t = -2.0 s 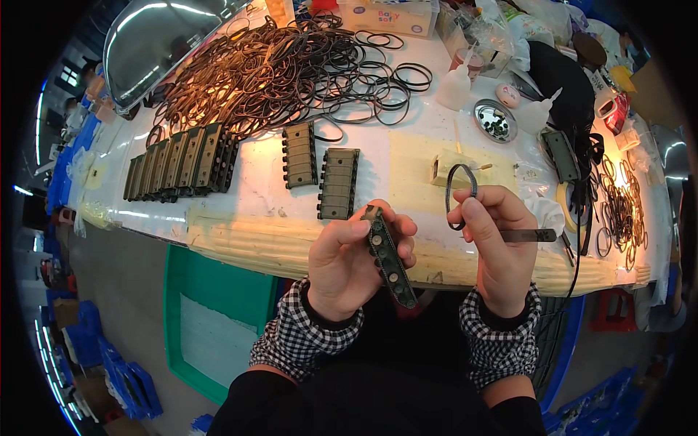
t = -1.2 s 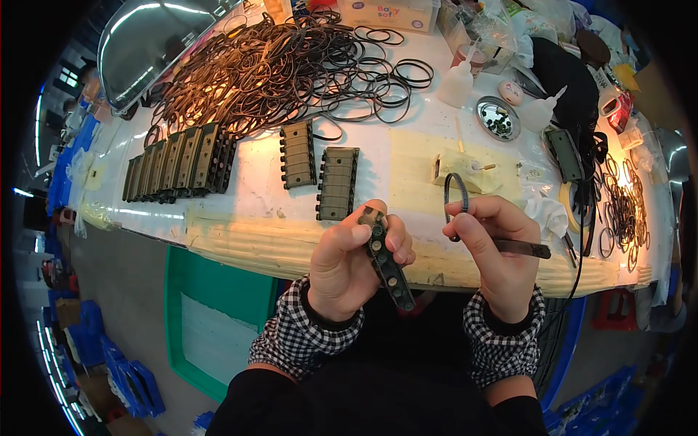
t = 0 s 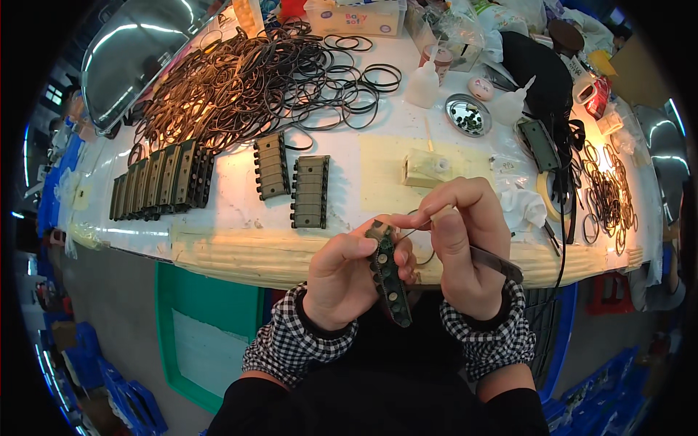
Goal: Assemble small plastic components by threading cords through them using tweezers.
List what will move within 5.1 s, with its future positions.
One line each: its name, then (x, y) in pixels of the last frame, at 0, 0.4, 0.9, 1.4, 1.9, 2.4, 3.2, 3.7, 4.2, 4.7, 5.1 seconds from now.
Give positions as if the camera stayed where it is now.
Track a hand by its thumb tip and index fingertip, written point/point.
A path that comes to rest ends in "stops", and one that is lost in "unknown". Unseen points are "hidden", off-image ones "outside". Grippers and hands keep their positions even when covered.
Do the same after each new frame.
dark green toy tank chassis: (388, 274) (389, 277) (388, 275) (368, 234) (323, 221) (354, 290) (319, 269) (316, 265) (357, 240) (367, 231) (367, 230)
black rubber track loop: (420, 237) (420, 237) (420, 237) (420, 237) (413, 231) (414, 259) (397, 235) (396, 233) (410, 212) (395, 207) (392, 209)
metal tweezers: (489, 259) (482, 260) (506, 234) (469, 191) (417, 275) (471, 232) (463, 236) (457, 237) (486, 233) (451, 241) (448, 242)
small glue applicator stick: (430, 219) (422, 224) (439, 202) (449, 158) (455, 160) stops
left hand: (361, 240)/(405, 228) (364, 241)/(415, 223) (362, 243)/(402, 226) (364, 246)/(364, 185) (295, 217)/(312, 170) (321, 294)/(382, 248) (255, 240)/(356, 207) (248, 232)/(355, 198) (347, 235)/(366, 192) (378, 236)/(360, 188) (377, 237)/(356, 187)
right hand: (443, 215)/(431, 208) (431, 218)/(424, 214) (466, 183)/(456, 180) (460, 159)/(465, 154) (410, 263)/(417, 253) (431, 229)/(417, 237) (434, 209)/(415, 232) (432, 210)/(406, 238) (430, 218)/(426, 208) (394, 230)/(395, 225) (392, 234)/(394, 228)

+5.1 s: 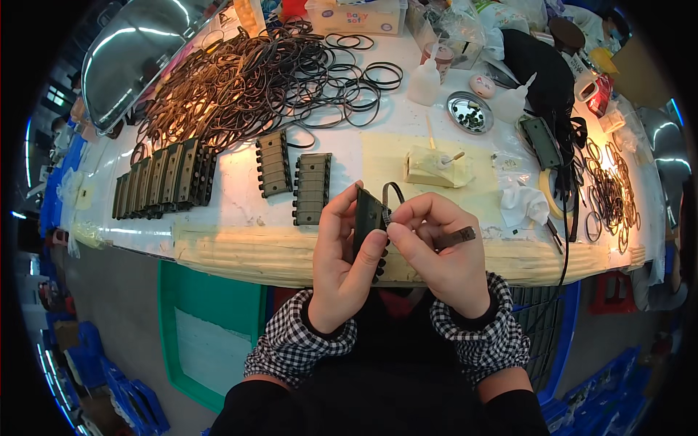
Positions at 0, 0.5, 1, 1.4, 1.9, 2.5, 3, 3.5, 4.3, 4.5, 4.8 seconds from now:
dark green toy tank chassis: (369, 227) (370, 225) (376, 242) (373, 248) (380, 247) (369, 220) (370, 223) (365, 219) (370, 229) (373, 220) (376, 225)
black rubber track loop: (394, 206) (405, 208) (400, 228) (400, 240) (405, 243) (394, 193) (398, 196) (398, 191) (402, 215) (400, 234) (400, 238)
metal tweezers: (449, 239) (444, 238) (480, 229) (447, 243) (446, 244) (460, 252) (459, 228) (446, 234) (444, 252) (449, 254) (449, 248)
left hand: (379, 234)/(358, 184) (384, 241)/(354, 182) (364, 238)/(388, 202) (359, 226)/(395, 213) (369, 224)/(396, 211) (380, 228)/(357, 176) (392, 235)/(346, 187) (391, 232)/(344, 181) (378, 239)/(360, 184) (383, 232)/(380, 196) (379, 232)/(384, 196)
right hand: (393, 231)/(396, 225) (394, 238)/(399, 236) (426, 201)/(428, 179) (402, 217)/(397, 203) (407, 213)/(405, 204) (409, 222)/(418, 206) (409, 217)/(411, 215) (399, 217)/(405, 214) (405, 219)/(418, 212) (404, 217)/(393, 186) (401, 219)/(398, 205)

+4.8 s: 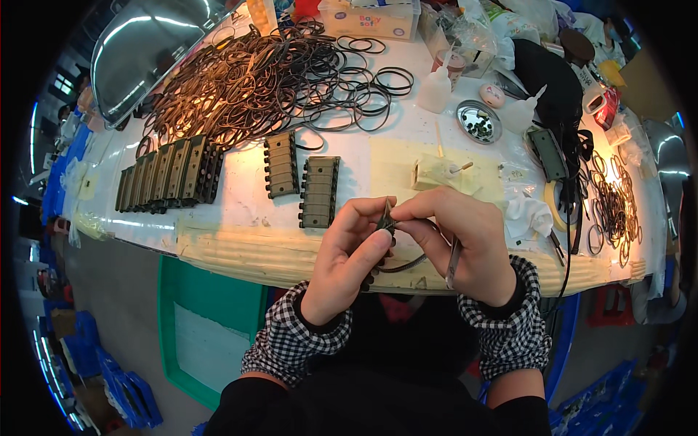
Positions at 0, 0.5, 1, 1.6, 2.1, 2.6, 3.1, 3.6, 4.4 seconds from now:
black rubber track loop: (406, 245) (401, 246) (398, 197) (409, 223) (412, 247) (408, 248) (412, 253) (415, 253) (406, 240)
metal tweezers: (454, 257) (439, 267) (422, 303) (397, 318) (459, 264) (447, 274) (436, 287) (442, 283) (442, 260)
left hand: (385, 238)/(391, 202) (384, 237)/(394, 206) (367, 208)/(371, 183) (386, 224)/(379, 192) (392, 239)/(395, 206) (400, 247)/(403, 216) (411, 247)/(407, 219) (411, 246)/(410, 219) (376, 221)/(395, 206)
right hand: (408, 227)/(405, 212) (409, 239)/(401, 214) (389, 257)/(394, 237) (395, 277)/(392, 267) (412, 226)/(411, 213) (427, 229)/(418, 219) (434, 245)/(421, 229) (432, 243)/(422, 225) (421, 221)/(405, 201)

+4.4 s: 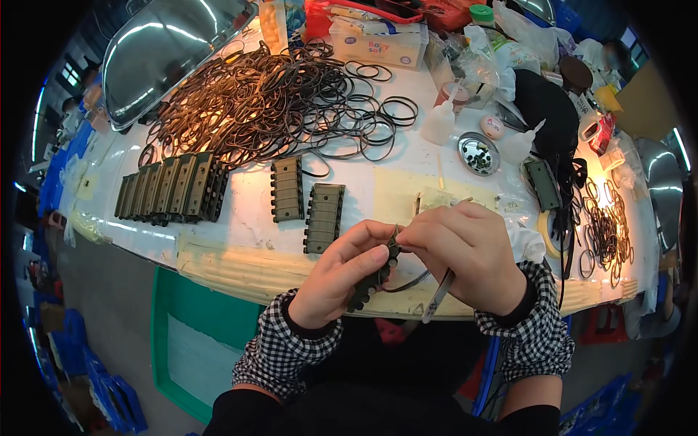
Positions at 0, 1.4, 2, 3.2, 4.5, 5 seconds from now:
dark green toy tank chassis: (377, 270) (367, 247) (366, 245) (379, 277) (399, 265) (397, 272)
black rubber track loop: (408, 270) (392, 218) (389, 216) (398, 282) (408, 284) (413, 285)
metal tweezers: (442, 290) (431, 271) hidden (436, 289) (448, 304) (447, 303)
left hand: (379, 251)/(397, 236) (373, 250)/(352, 201) (377, 248)/(348, 198) (381, 264)/(412, 246) (407, 274)/(423, 262) (400, 272)/(421, 253)
right hand: (423, 252)/(409, 234) (392, 256)/(402, 252) (390, 246)/(397, 245) (400, 269)/(399, 243) (421, 272)/(416, 251) (426, 272)/(419, 254)

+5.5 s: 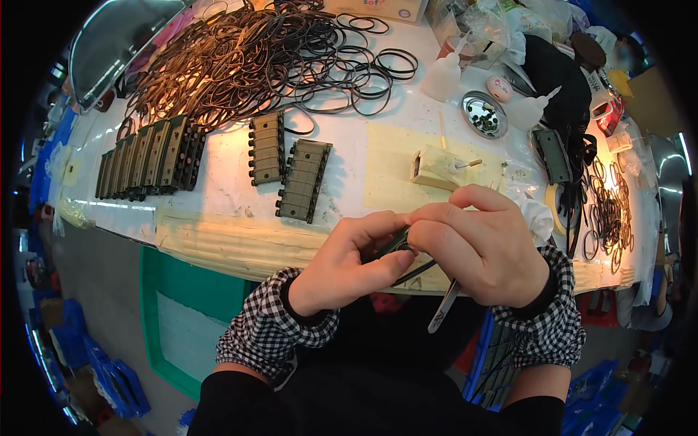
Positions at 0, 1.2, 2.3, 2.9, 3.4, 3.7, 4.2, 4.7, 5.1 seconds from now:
dark green toy tank chassis: (393, 245) (376, 233) (382, 231) (382, 231) (381, 233) (383, 232) (384, 231) (401, 231) (403, 236)
black rubber track loop: (414, 266) (407, 209) (408, 201) (407, 201) (408, 202) (406, 201) (409, 201) (426, 237) (410, 260)
metal tweezers: (447, 300) (452, 274) (444, 285) (450, 278) (448, 277) (443, 278) (442, 290) (435, 262) (460, 258)
left hand: (408, 261)/(427, 231) (386, 226)/(400, 181) (390, 233)/(400, 181) (388, 231)/(395, 180) (381, 223)/(398, 185) (388, 228)/(398, 180) (397, 238)/(397, 179) (400, 247)/(422, 214) (404, 252)/(427, 217)
right hand: (431, 255)/(422, 236) (406, 262)/(406, 233) (406, 264)/(402, 237) (405, 258)/(406, 228) (405, 256)/(404, 229) (402, 256)/(403, 228) (404, 255)/(408, 231) (446, 238)/(436, 201) (426, 235)/(423, 218)

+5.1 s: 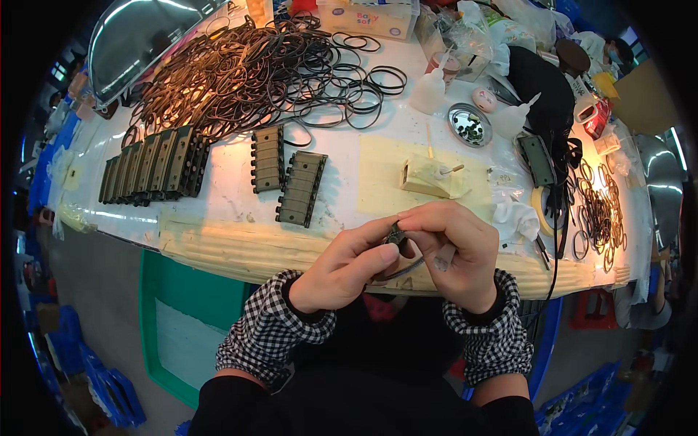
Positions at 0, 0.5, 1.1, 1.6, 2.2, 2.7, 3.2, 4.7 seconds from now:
metal tweezers: (445, 255) (435, 282) (446, 302) (444, 305) (438, 310) (445, 301) (449, 299) (447, 288)
left hand: (394, 252)/(415, 221) (397, 250)/(419, 215) (397, 251)/(416, 218) (399, 256)/(419, 224) (394, 251)/(419, 224) (397, 248)/(419, 222) (400, 250)/(420, 224) (396, 229)/(405, 192)
right hand: (413, 235)/(409, 219) (418, 244)/(416, 230) (415, 243)/(417, 232) (414, 241)/(419, 233) (414, 243)/(415, 231) (415, 242)/(416, 229) (418, 240)/(421, 230) (416, 232)/(415, 218)

